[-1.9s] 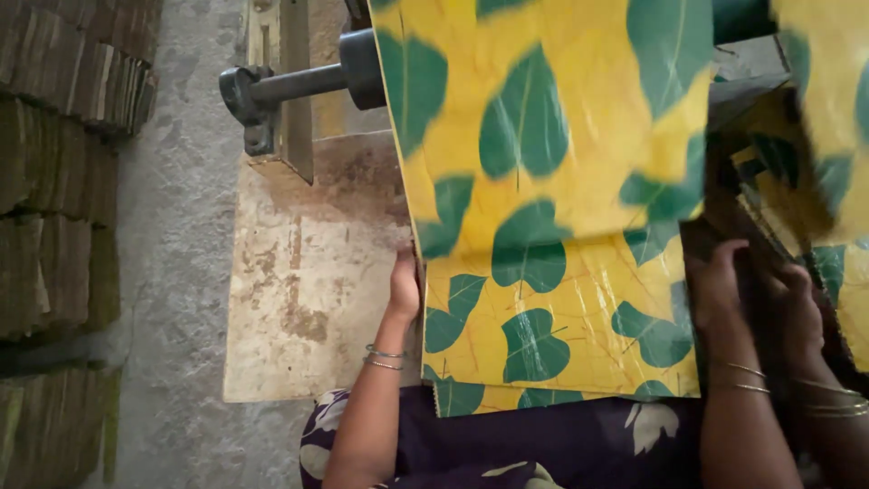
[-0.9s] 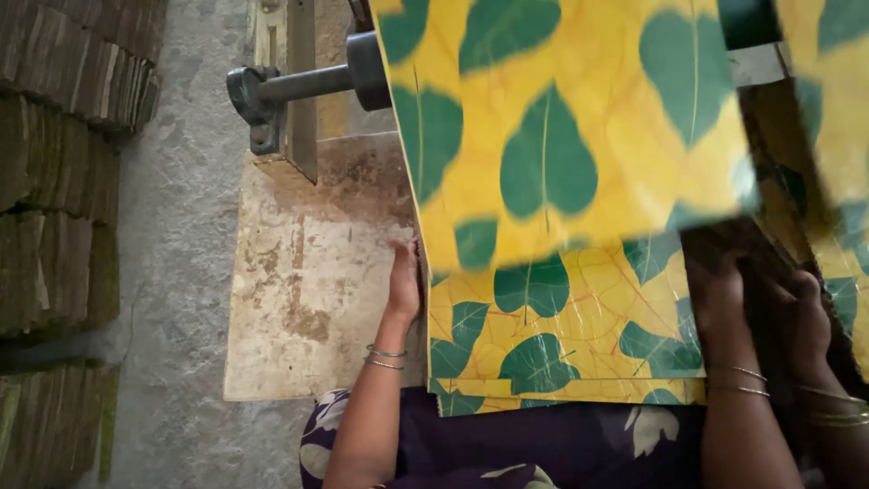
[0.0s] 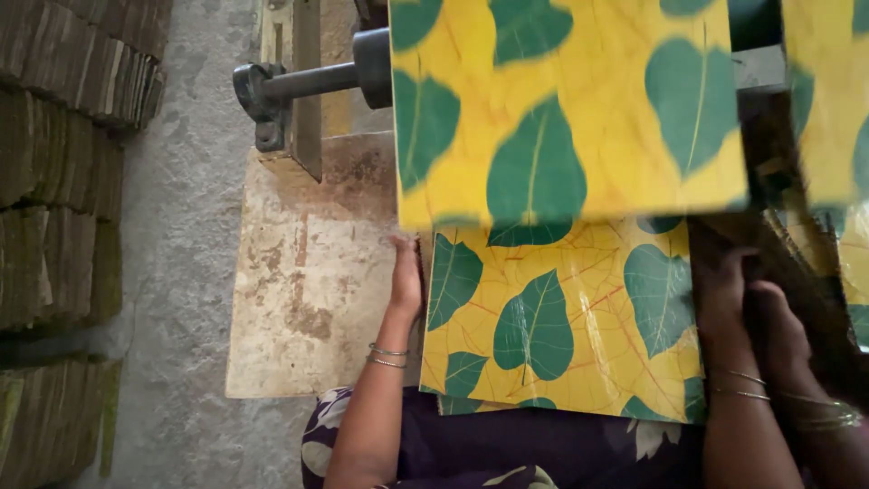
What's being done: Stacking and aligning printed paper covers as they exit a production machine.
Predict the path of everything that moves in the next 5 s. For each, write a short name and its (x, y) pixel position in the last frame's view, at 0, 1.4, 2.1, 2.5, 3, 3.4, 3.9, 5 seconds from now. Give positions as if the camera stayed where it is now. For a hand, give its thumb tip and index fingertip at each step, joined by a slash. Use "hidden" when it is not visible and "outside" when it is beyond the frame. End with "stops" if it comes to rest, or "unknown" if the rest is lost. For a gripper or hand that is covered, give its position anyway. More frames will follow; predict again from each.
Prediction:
stack of yellow leaf-print sheets: (559, 296) (574, 265) (562, 286) (561, 264) (562, 305) (561, 271) (572, 301) (567, 323)
left hand: (396, 237)/(436, 226) (447, 250)/(440, 230) (399, 230)/(442, 225) (427, 236)/(433, 227) (380, 231)/(435, 223) (440, 250)/(446, 232) (424, 246)/(440, 228) (387, 237)/(436, 222)
right hand: (696, 262)/(705, 242) (716, 221)/(744, 211) (718, 244)/(705, 245) (697, 249)/(685, 246) (714, 252)/(700, 241) (696, 248)/(684, 260) (745, 246)/(703, 245) (687, 256)/(714, 230)

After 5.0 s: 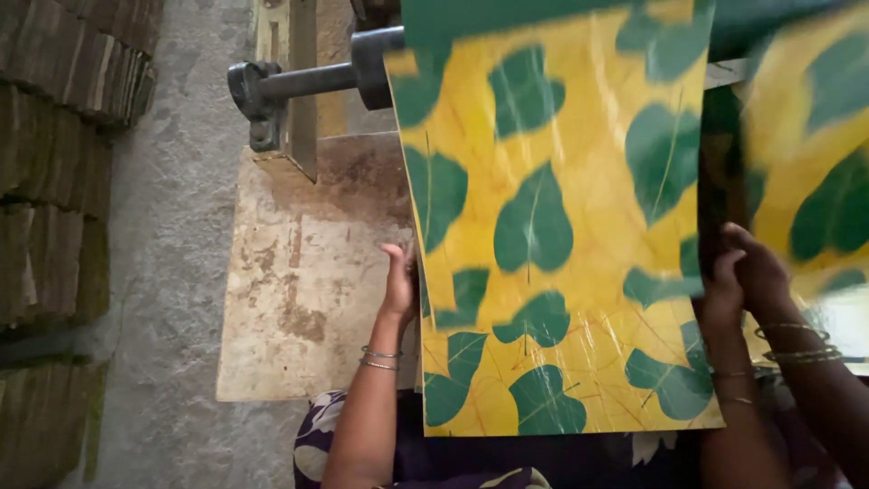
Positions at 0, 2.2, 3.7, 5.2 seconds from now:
stack of yellow leaf-print sheets: (563, 333) (555, 293) (572, 325) (567, 291)
left hand: (387, 244)/(436, 230) (408, 255)/(429, 241) (385, 243)/(431, 233) (412, 267)/(426, 229)
right hand: (681, 268)/(707, 243) (695, 257)/(675, 253) (693, 267)/(710, 244) (721, 265)/(715, 250)

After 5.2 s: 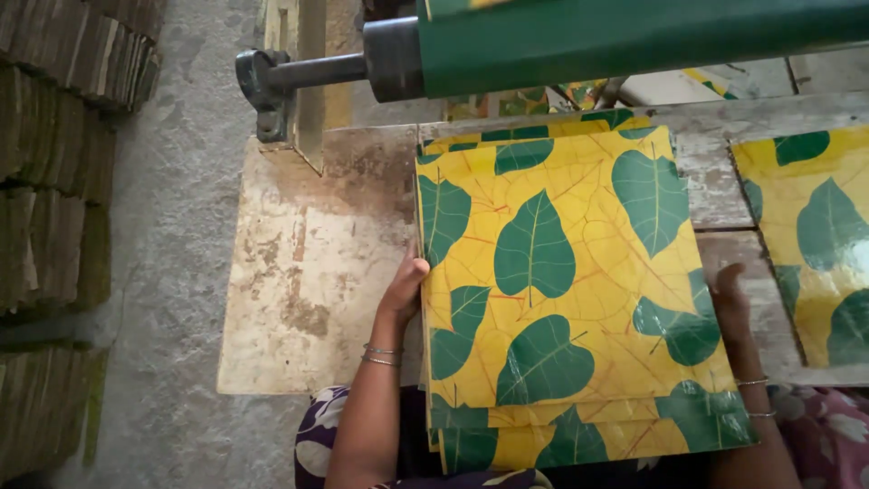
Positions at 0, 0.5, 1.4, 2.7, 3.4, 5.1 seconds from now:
stack of yellow leaf-print sheets: (570, 292) (577, 331) (579, 331) (185, 218) (199, 214) (342, 220)
left hand: (419, 263)/(432, 225) (389, 243)/(437, 226) (401, 257)/(429, 229) outside (61, 405)/(92, 359) (221, 401)/(183, 360)
right hand: (723, 270)/(717, 255) (705, 277)/(728, 253) (701, 271)/(749, 251) unknown

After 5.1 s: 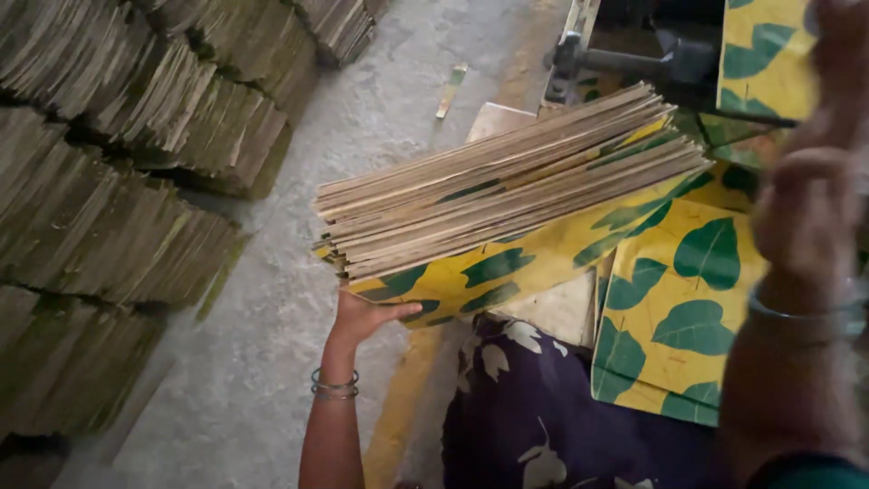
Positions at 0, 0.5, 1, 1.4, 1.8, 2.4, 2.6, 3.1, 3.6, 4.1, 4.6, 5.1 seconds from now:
stack of yellow leaf-print sheets: (509, 211) (515, 203) (517, 215) (456, 217) (283, 156) (161, 141) hidden hidden hidden hidden hidden hidden
stack of yellow leaf-print sheets: (672, 306) (672, 306) (672, 306) (672, 306) (672, 306) (672, 306) (782, 320) (713, 353) (732, 323) (730, 349) (742, 329) (741, 360)
left hand: (418, 306)/(402, 261) (422, 298)/(388, 236) (406, 320)/(309, 214) (402, 385)/(373, 317) (408, 450)/(445, 421) (306, 319)/(298, 306) (410, 304)/(405, 303) (540, 242)/(537, 250) (581, 228)/(573, 247) (572, 214)/(584, 232) (599, 268)/(596, 252) (581, 271)/(581, 250)
right hand: (780, 164)/(830, 56) (646, 95)/(630, 42) (691, 160)/(650, 147) (577, 241)/(590, 180) (501, 225)/(551, 84) (725, 307)/(773, 277) (771, 323)/(828, 328) (829, 361)/(791, 357) (824, 360)/(772, 365) (817, 355)/(775, 367) (789, 371)/(775, 381) (821, 385)/(829, 368)

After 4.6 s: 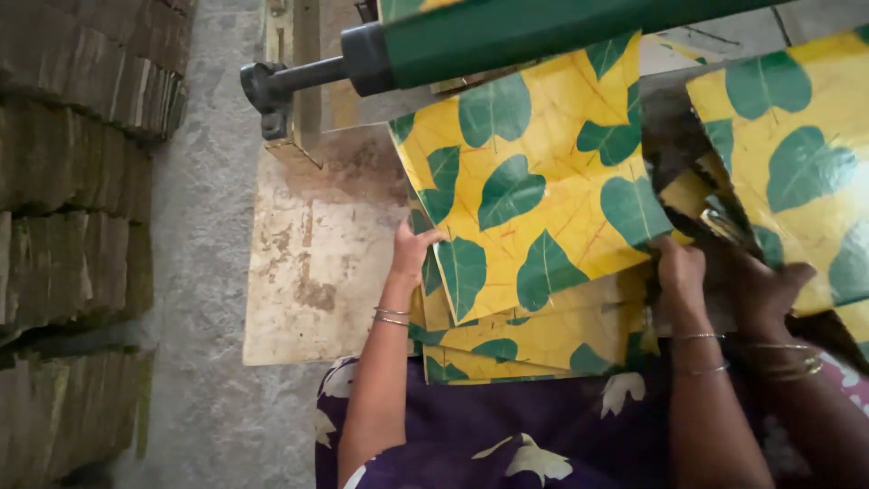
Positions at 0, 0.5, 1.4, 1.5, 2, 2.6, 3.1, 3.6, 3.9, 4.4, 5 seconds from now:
stack of yellow leaf-print sheets: (532, 251) (542, 286) (541, 286) (541, 294) (542, 243) (547, 261) (535, 247) (541, 277) (540, 252) (540, 278) (538, 235)
left hand: (443, 230)/(437, 215) (432, 239)/(425, 218) (424, 231)/(435, 221) (405, 218)/(439, 219) (450, 235)/(440, 214) (404, 208)/(443, 200) (419, 220)/(430, 215) (401, 210)/(435, 204) (432, 221)/(431, 207) (394, 210)/(430, 207) (456, 230)/(429, 210)
right hand: (658, 238)/(654, 251) (688, 237)/(691, 217) (674, 222)/(667, 209) (692, 218)/(677, 209) (707, 225)/(709, 206) (705, 203)/(677, 200) (669, 218)/(640, 224) (677, 208)/(651, 202) (673, 229)/(649, 230) (654, 228)/(654, 228) (692, 199)/(641, 230)

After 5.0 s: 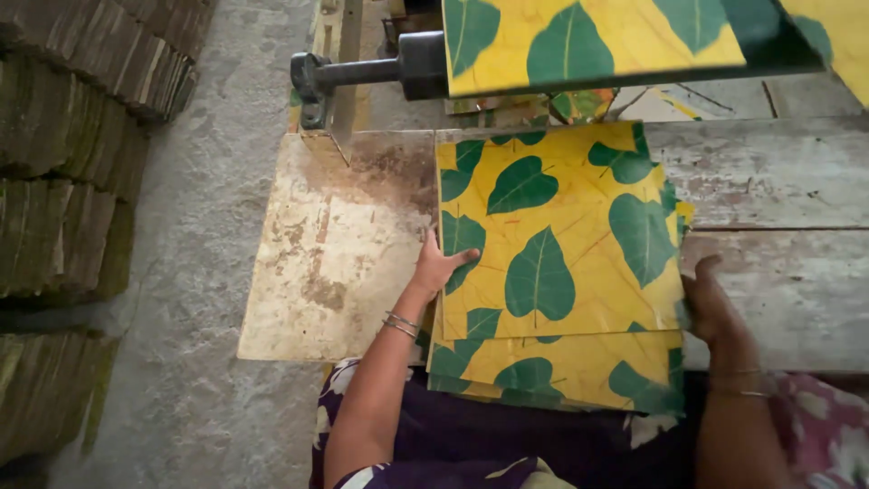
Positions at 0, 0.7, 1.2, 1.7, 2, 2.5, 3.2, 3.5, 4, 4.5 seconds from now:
stack of yellow leaf-print sheets: (557, 265) (559, 274) (561, 289) (565, 274) (562, 277) (563, 284) (563, 319) (563, 299) (560, 292) (565, 290)
left hand: (476, 248)/(449, 224) (474, 242)/(459, 223) (413, 222)/(449, 217) (466, 244)/(459, 223) (473, 255)/(465, 230) (423, 228)/(438, 215) (419, 223)/(448, 220) (440, 235)/(454, 234) (454, 238)/(451, 228) (442, 235)/(457, 230)
right hand: (703, 251)/(649, 274) (700, 259)/(674, 270) (687, 265)/(718, 252) (703, 262)/(676, 264) (715, 256)/(667, 260) (691, 273)/(738, 258) (687, 274)/(732, 253) (728, 266)/(694, 257) (714, 266)/(681, 267) (713, 266)/(688, 255)

